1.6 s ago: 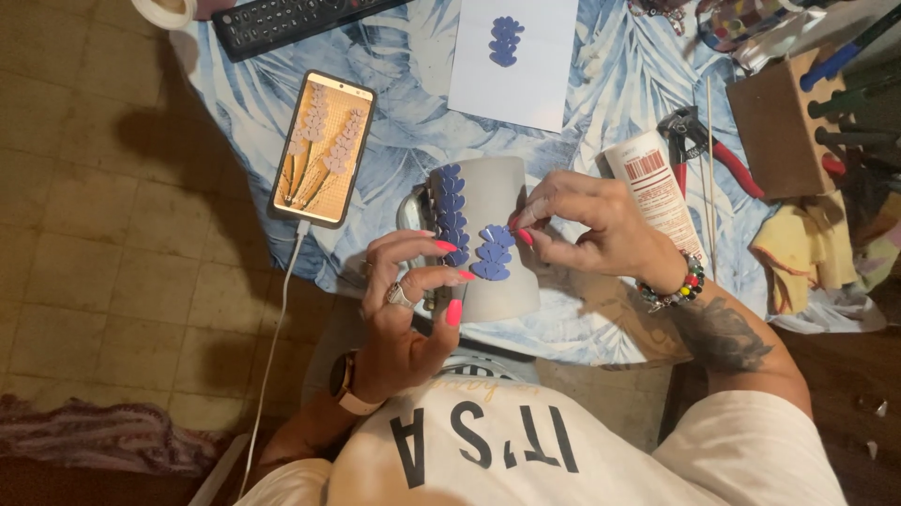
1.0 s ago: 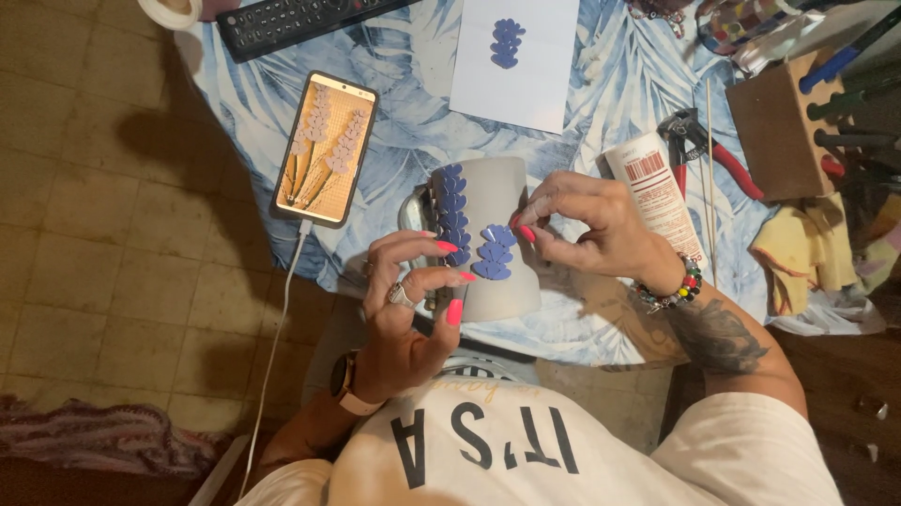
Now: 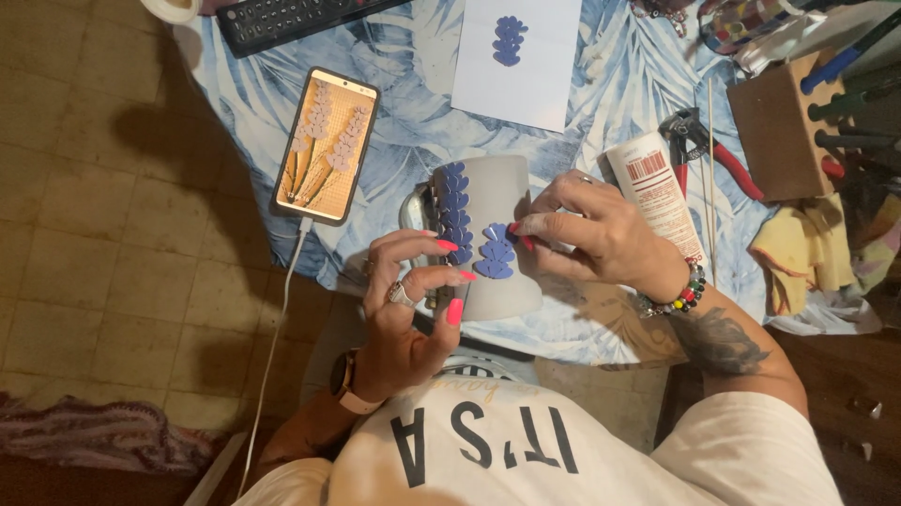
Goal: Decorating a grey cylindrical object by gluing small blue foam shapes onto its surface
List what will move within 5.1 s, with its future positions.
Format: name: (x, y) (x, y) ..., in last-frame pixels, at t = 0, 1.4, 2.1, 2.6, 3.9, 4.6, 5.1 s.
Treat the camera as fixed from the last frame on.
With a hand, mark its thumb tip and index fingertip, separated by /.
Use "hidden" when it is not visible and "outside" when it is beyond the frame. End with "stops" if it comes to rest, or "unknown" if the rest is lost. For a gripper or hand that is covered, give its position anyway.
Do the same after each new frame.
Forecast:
left hand: (457, 304)/(464, 281) (433, 370)/(429, 278) (446, 331)/(430, 273) (426, 373)/(438, 304) (414, 365)/(421, 269) (443, 448)/(437, 343) (491, 458)/(466, 338)
right hand: (525, 236)/(520, 233) (531, 314)/(518, 230) (655, 233)/(614, 179) (616, 282)/(580, 275) (551, 325)/(518, 234) (648, 334)/(611, 305) (622, 211)/(621, 184)

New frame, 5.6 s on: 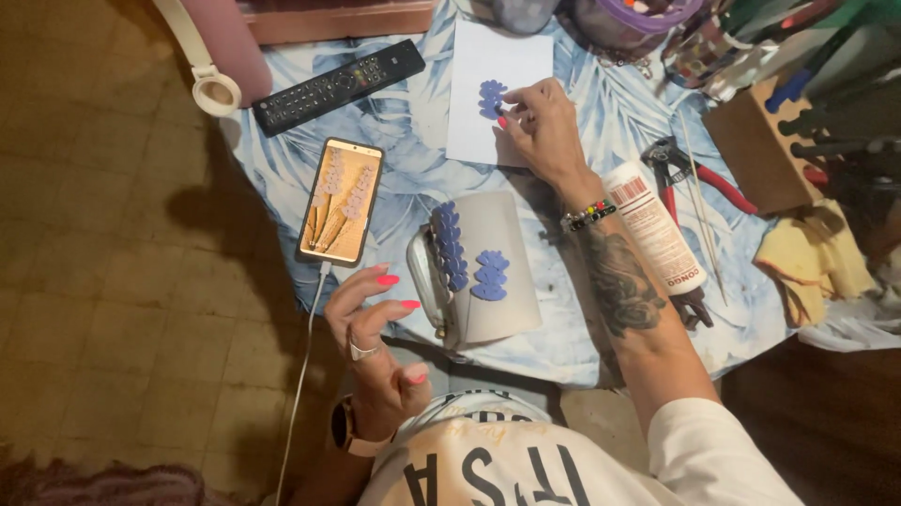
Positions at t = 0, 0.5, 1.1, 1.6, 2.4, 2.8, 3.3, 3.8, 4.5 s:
small blue foam petal: (490, 112) (490, 112) (491, 114) (526, 121) (559, 344) (563, 324) (563, 320) (560, 318) (584, 354)
left hand: (410, 373)/(408, 308) (406, 337)/(410, 284) (404, 326)/(411, 276) (443, 364)/(432, 307) (576, 368)/(582, 339) (569, 338)/(585, 318) (580, 337)/(580, 312) (570, 336)/(572, 312) (601, 409)/(578, 353)
right hand: (505, 116)/(505, 101) (495, 123)/(495, 107) (493, 122)/(495, 110) (521, 128)/(532, 112) (577, 354)/(598, 332) (578, 327)/(606, 299) (601, 311)/(597, 285) (613, 313)/(594, 284) (595, 363)/(600, 367)

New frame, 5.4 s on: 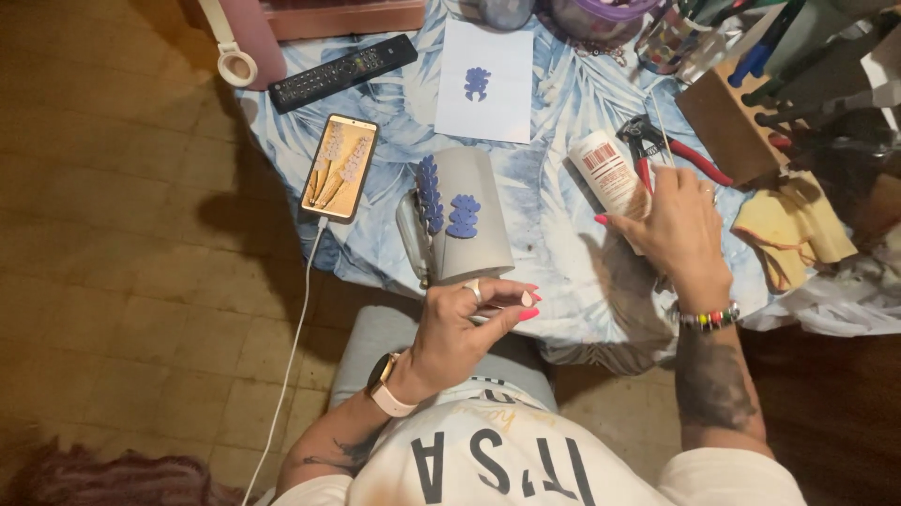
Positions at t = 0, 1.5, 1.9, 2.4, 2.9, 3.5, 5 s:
white glue bottle: (617, 187) (753, 239) (750, 249) (751, 234) (652, 203) (638, 212) (638, 212)
small blue foam petal: (527, 298) (528, 282) (529, 284) (531, 285) (538, 327) (547, 294) (546, 292)
left hand: (527, 309)/(531, 294) (525, 288)/(523, 267) (527, 290)/(522, 275) (531, 292)/(525, 275) (543, 345)/(533, 329) (547, 299)/(548, 295) (546, 299)/(549, 297)
right hand: (609, 222)/(660, 173) (717, 282)/(767, 212) (712, 295)/(720, 214) (723, 280)/(764, 208) (636, 225)/(673, 213) (536, 313)/(543, 302) (535, 295)/(541, 297)

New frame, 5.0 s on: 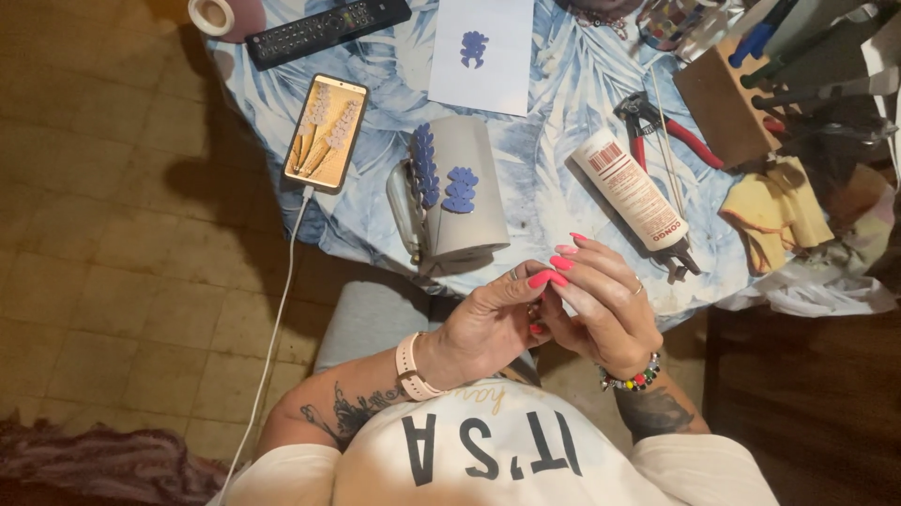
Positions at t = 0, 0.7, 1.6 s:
small blue foam petal: (549, 273) (541, 276) (536, 190)
left hand: (545, 279)/(549, 277) (538, 281)/(546, 282) (457, 280)/(513, 254)
right hand: (540, 276)/(547, 278) (530, 281)/(538, 280) (540, 195)/(545, 173)

